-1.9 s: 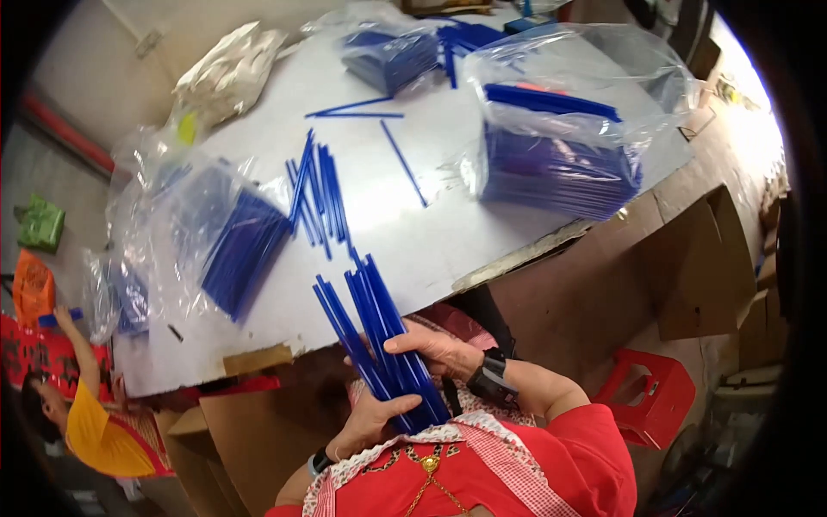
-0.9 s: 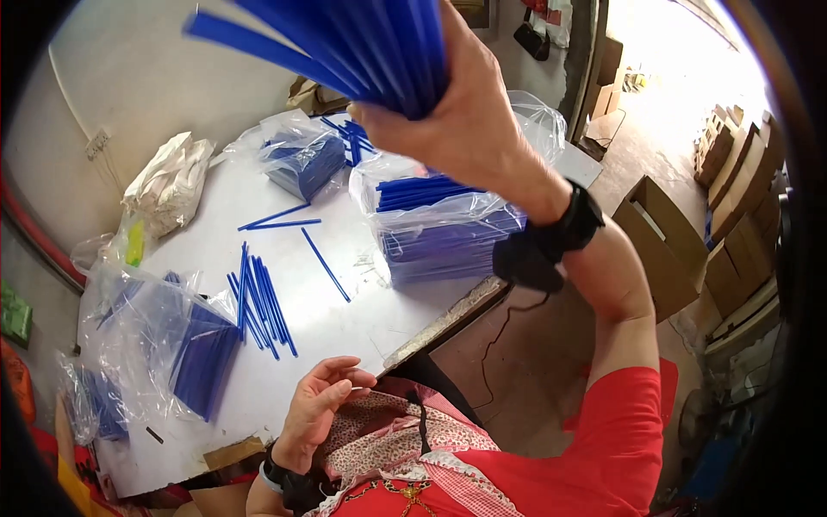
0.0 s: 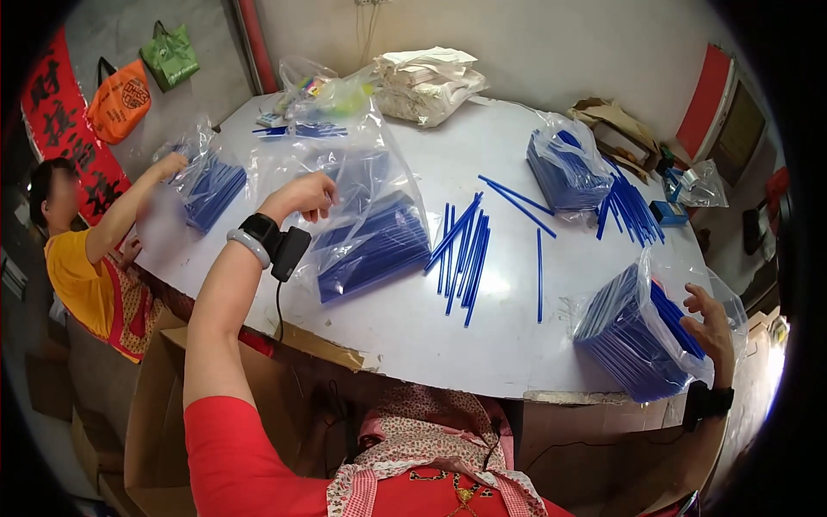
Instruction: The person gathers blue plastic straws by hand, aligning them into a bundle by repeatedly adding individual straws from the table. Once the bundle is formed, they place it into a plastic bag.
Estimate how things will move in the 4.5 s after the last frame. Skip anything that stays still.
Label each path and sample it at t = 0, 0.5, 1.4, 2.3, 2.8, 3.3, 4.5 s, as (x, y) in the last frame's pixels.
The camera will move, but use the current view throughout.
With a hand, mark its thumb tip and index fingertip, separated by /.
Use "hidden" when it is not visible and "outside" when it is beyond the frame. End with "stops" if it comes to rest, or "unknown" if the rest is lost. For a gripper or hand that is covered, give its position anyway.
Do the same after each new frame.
bundle of blue straws: hidden hidden (337, 168) (451, 394) stops
left hand: (325, 201)/(331, 201) (333, 250)/(339, 229) (317, 161)/(326, 150) (452, 432)/(455, 419) (447, 430)/(450, 417) (444, 431)/(446, 419) (451, 438)/(449, 419)
right hand: (682, 328)/(687, 289) (675, 360)/(681, 321) (639, 393)/(642, 366) (501, 364)/(463, 357) (512, 368)/(470, 360) (487, 387)/(467, 371) (467, 393)/(464, 379)

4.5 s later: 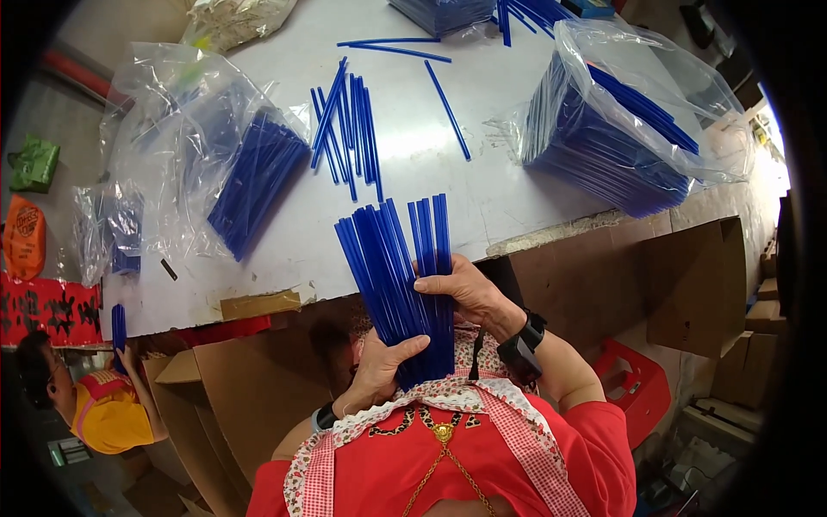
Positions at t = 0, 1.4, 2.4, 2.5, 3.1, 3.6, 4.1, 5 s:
right hand: (416, 281)/(409, 264) (409, 239)/(390, 239) (438, 263)/(431, 236) (438, 265)/(431, 237) (438, 269)/(444, 228) (440, 268)/(448, 225) (417, 262)/(433, 216) (440, 234)/(389, 246)

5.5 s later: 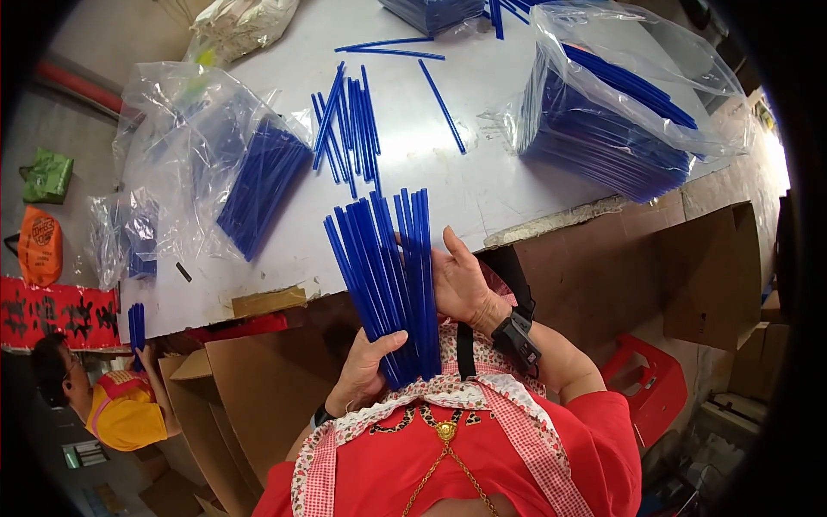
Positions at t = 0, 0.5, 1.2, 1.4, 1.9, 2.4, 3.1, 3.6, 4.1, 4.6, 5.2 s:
left hand: (408, 333)/(414, 309) (399, 332)/(404, 308) (396, 337)/(403, 309) (395, 335)/(399, 307) (394, 332)/(398, 309) (422, 333)/(412, 302) (420, 323)/(411, 294) (409, 335)/(416, 308) (403, 332)/(410, 310) (404, 333)/(405, 310) (399, 327)/(395, 301)
right hand: (447, 224)/(395, 236) (454, 223)/(401, 234) (456, 224)/(402, 232) (453, 228)/(405, 233) (452, 238)/(412, 236) (413, 262)/(391, 252) (401, 247)/(383, 233) (443, 221)/(395, 231) (453, 219)/(400, 229) (457, 220)/(404, 229) (462, 221)/(409, 228)

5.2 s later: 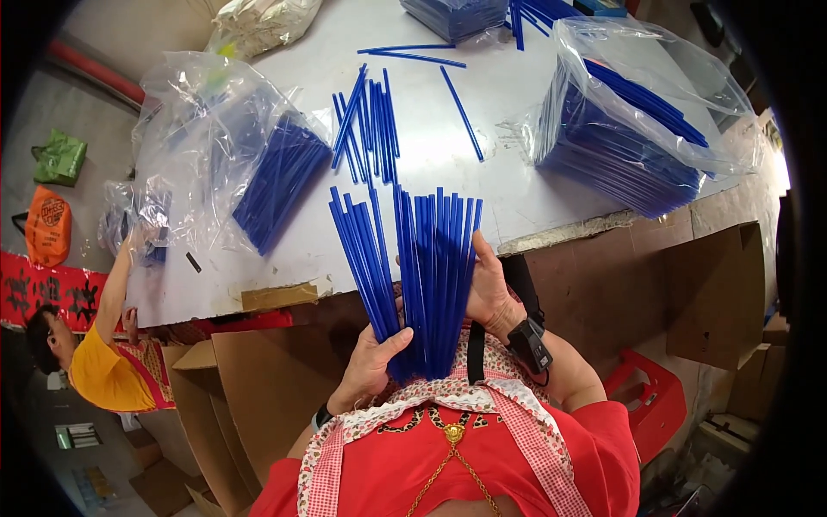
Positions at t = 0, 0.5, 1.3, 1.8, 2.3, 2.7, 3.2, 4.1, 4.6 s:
bundle of blue straws: (413, 284) (416, 286) (401, 285) (389, 245) (395, 287) (400, 287) (404, 287) (410, 283) (416, 282)
left hand: (410, 329)/(407, 303) (408, 331)/(412, 311) (401, 344)/(414, 311) (417, 326)/(428, 295) (423, 350)/(425, 327) (421, 350)/(421, 324) (416, 344)/(416, 323) stops
right hand: (478, 228)/(425, 231) (477, 229)/(430, 231) (430, 256)/(418, 208) (371, 280)/(359, 249) (427, 251)/(396, 250) (454, 230)/(401, 243) (466, 227)/(409, 240) (471, 230)/(421, 236) (466, 238)/(426, 234)

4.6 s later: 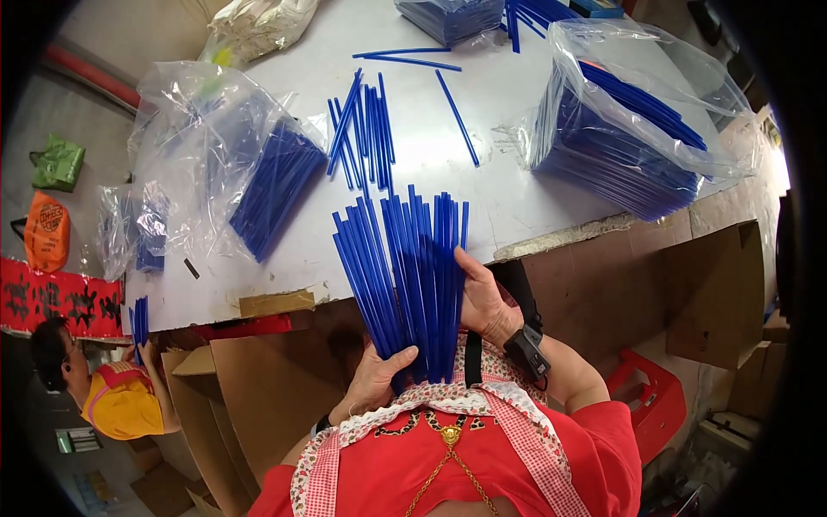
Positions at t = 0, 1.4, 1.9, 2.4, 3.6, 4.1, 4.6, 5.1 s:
bundle of blue straws: (412, 288) (403, 293) (407, 294) (414, 281) (416, 291) (428, 290) (642, 55) (659, 100)
left hand: (416, 349)/(412, 324) (413, 348)/(411, 323) (420, 348)/(410, 320) (420, 337)/(405, 304) (409, 339)/(389, 308) (450, 365)/(443, 328) (444, 308)/(463, 285) (325, 267)/(332, 247)
right hand: (461, 244)/(422, 241) (439, 284)/(411, 253) (423, 288)/(408, 254) (412, 279)/(404, 256) (437, 279)/(412, 264) (434, 296)/(394, 275) (598, 193)/(600, 83) (654, 109)/(630, 77)

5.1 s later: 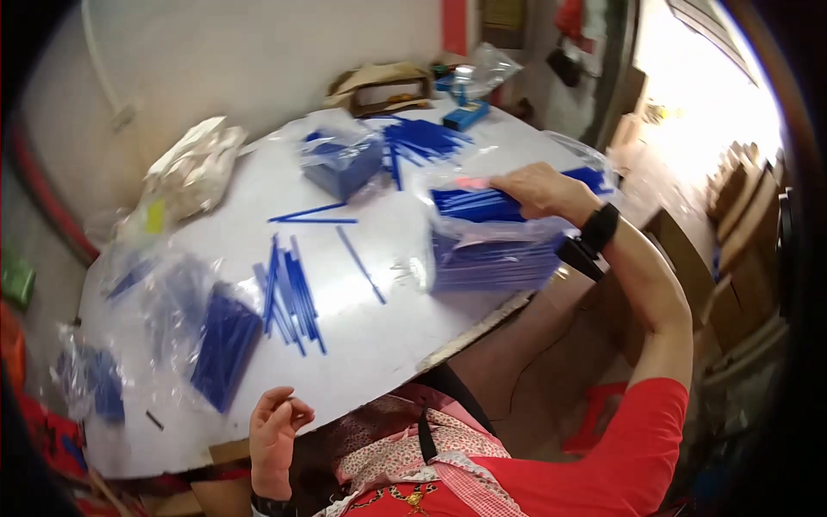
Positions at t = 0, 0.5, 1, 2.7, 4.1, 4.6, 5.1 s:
bundle of blue straws: (523, 196) (517, 215) stops
left hand: (288, 402)/(291, 387) (135, 331)/(140, 318) (200, 357)/(186, 329) (382, 411)/(379, 393) (360, 427)/(354, 404) (354, 428)/(348, 401) (353, 427)/(346, 400)
right hand: (523, 204)/(499, 187) (526, 198)/(510, 163) (552, 248)/(550, 229) (366, 364)/(347, 370) (392, 348)/(361, 361) stops

